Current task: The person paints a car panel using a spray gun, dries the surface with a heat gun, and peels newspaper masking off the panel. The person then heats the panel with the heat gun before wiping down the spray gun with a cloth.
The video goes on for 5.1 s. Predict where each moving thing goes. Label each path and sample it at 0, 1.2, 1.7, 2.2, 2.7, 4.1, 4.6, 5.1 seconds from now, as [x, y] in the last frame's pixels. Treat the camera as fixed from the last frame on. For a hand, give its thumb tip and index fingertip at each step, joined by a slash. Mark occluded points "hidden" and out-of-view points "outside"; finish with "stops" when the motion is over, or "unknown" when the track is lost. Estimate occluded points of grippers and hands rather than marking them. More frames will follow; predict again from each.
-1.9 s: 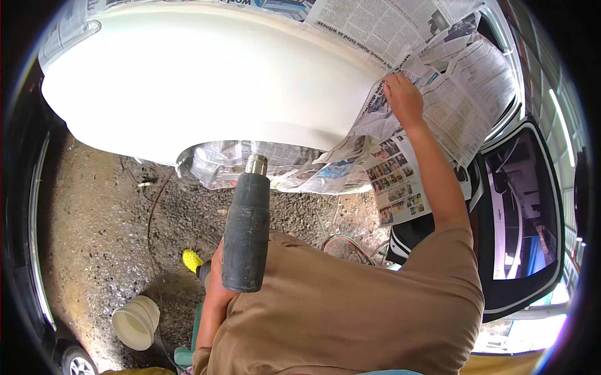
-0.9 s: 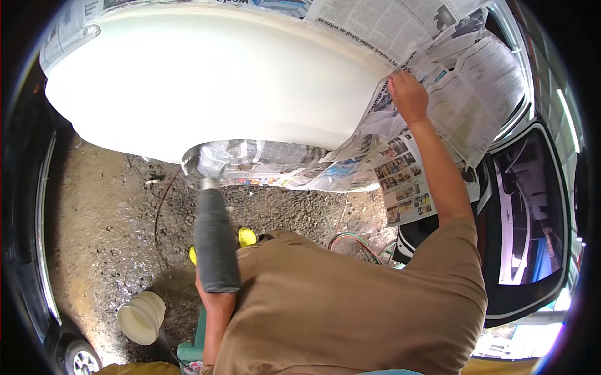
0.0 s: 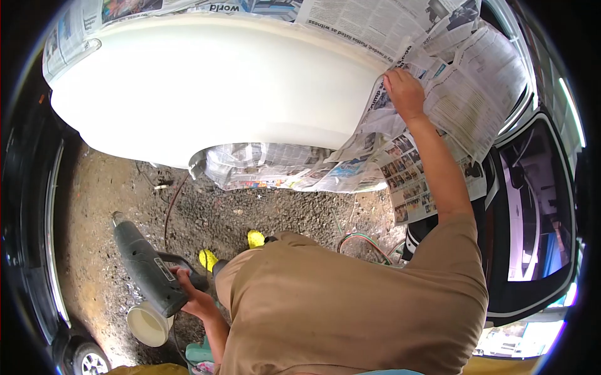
dark grey heat gun: [149, 266] [159, 260] [183, 240] [205, 217] [231, 204] [83, 244] [82, 257] [62, 218]
left hand: [181, 273]/[179, 271] [191, 271]/[186, 269] [208, 256]/[203, 256] [225, 249]/[185, 219] [233, 243]/[202, 188] [94, 277]/[78, 222] [88, 285]/[81, 228] [66, 253]/[61, 203]
right hand: [386, 78]/[390, 76] [394, 84]/[394, 80] [358, 169]/[354, 169] [309, 175]/[305, 176] [303, 244]/[304, 243] [285, 279]/[289, 280] [277, 285]/[283, 286] [259, 275]/[265, 277]

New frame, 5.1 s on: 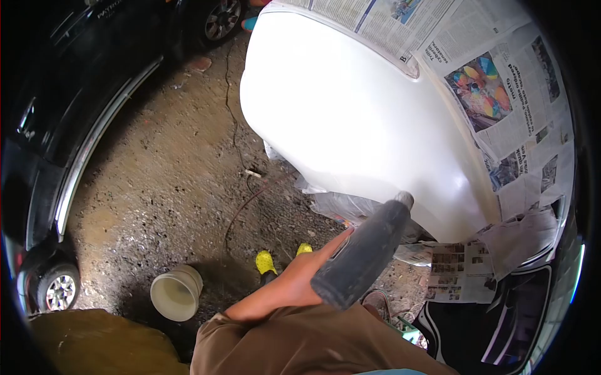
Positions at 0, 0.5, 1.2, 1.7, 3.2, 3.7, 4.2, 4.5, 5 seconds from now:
dark grey heat gun: [364, 253] [363, 256] [232, 106] [281, 201] [457, 269] [464, 282] [458, 270] [454, 283] [434, 283]
left hand: [345, 290]/[347, 225] [342, 295]/[346, 233] [271, 164]/[250, 153] [252, 236]/[251, 213] [436, 284]/[458, 254] [441, 300]/[461, 275] [268, 244]/[261, 239] [241, 245]/[234, 240] [235, 248]/[230, 243]
right hand: [354, 306]/[355, 308] [346, 279]/[346, 282] [355, 260]/[358, 262] [328, 279]/[329, 279] [363, 301]/[365, 297] [441, 287]/[448, 283] [438, 277]/[441, 275] [437, 280]/[439, 280] [417, 284]/[418, 283]

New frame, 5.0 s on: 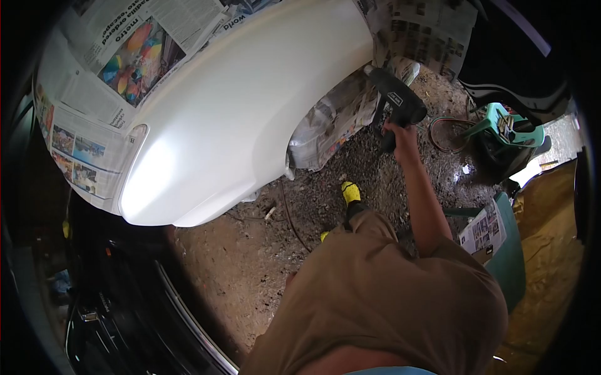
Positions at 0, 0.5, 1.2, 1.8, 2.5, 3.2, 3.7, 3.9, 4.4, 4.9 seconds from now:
dark grey heat gun: [396, 97] [326, 173] [373, 127] [304, 204] [298, 198] [273, 225] [234, 267] [256, 243] [248, 229] [205, 254]
left hand: [302, 270]/[299, 270] [306, 271]/[302, 271] [307, 273]/[304, 272] [315, 288]/[314, 288] [335, 288]/[335, 288] [313, 326]/[314, 325] [284, 341]/[284, 338] [270, 334]/[270, 331] [247, 320]/[249, 321] [216, 303]/[215, 303]
right hand: [387, 124]/[389, 120] [350, 197]/[345, 185] [369, 160]/[369, 152] [326, 209]/[314, 196] [317, 200]/[307, 191] [287, 233]/[281, 221] [247, 279]/[242, 266] [265, 259]/[266, 247] [252, 251]/[258, 248] [206, 274]/[214, 266]

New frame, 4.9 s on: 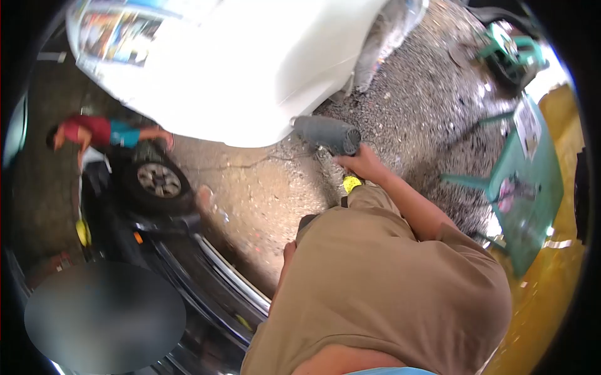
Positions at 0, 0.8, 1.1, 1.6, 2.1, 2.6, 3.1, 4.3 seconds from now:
dark grey heat gun: [328, 135] [232, 217] [261, 176] [201, 213] [203, 170] [220, 139] [343, 5] [398, 76]
left hand: [303, 246]/[299, 247] [253, 229]/[250, 228] [256, 228]/[254, 228] [261, 229]/[260, 229] [259, 228]/[257, 229] [274, 230]/[272, 234] [295, 224]/[294, 222] [303, 227]/[301, 227]
right hand: [335, 162]/[339, 153] [249, 243]/[249, 224] [261, 213]/[278, 187] [217, 248]/[219, 224] [218, 217]/[226, 196] [238, 191]/[240, 155] [359, 40]/[358, 42] [410, 103]/[408, 97]

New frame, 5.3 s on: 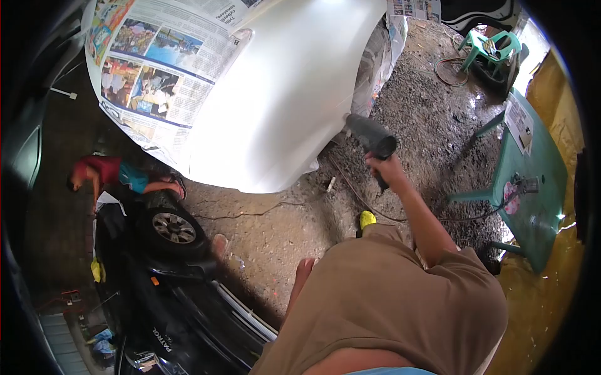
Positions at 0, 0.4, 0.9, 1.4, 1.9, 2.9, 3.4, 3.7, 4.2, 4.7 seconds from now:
dark grey heat gun: [371, 137] [287, 217] [199, 270] [234, 247] [234, 237] [217, 266] [216, 279] [245, 280] [250, 237] [278, 248]
left hand: [314, 262]/[313, 261] [308, 252]/[301, 232] [218, 292]/[211, 275] [244, 255]/[245, 251] [241, 238]/[243, 236] [236, 277]/[234, 271] [243, 293]/[238, 287] [267, 290]/[261, 282] [291, 257]/[283, 251] [311, 238]/[296, 236]
right hand: [368, 161]/[369, 155] [298, 249]/[298, 223] [321, 286]/[314, 269] [416, 298]/[419, 287] [410, 296]/[414, 287] [398, 290]/[402, 282] [392, 297]/[394, 293] [398, 296]/[398, 293] [417, 274]/[417, 268] [442, 259]/[442, 257]

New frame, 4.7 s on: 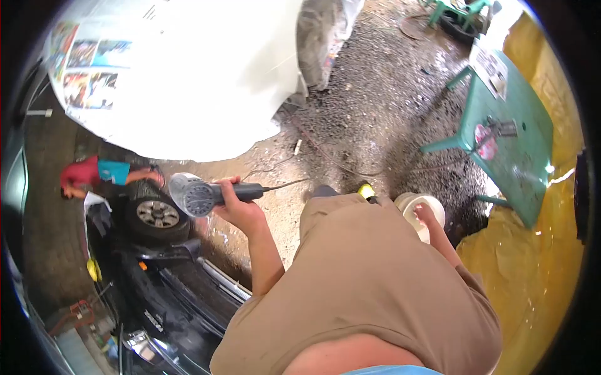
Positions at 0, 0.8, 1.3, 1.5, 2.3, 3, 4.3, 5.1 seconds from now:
dark grey heat gun: [197, 194] [261, 71] [244, 59] [285, 53] [255, 1] outside outside outside
left hand: [224, 181]/[216, 183] [309, 98]/[271, 86] [290, 91]/[259, 75] [320, 103]/[296, 79] [300, 16]/[276, 11] outside outside outside
right hand: [415, 210]/[415, 208] [413, 165]/[412, 161] [402, 154]/[401, 153] [398, 155]/[397, 153] [418, 201]/[418, 200] [421, 159]/[421, 161] [417, 59]/[420, 61] [439, 75]/[439, 75]

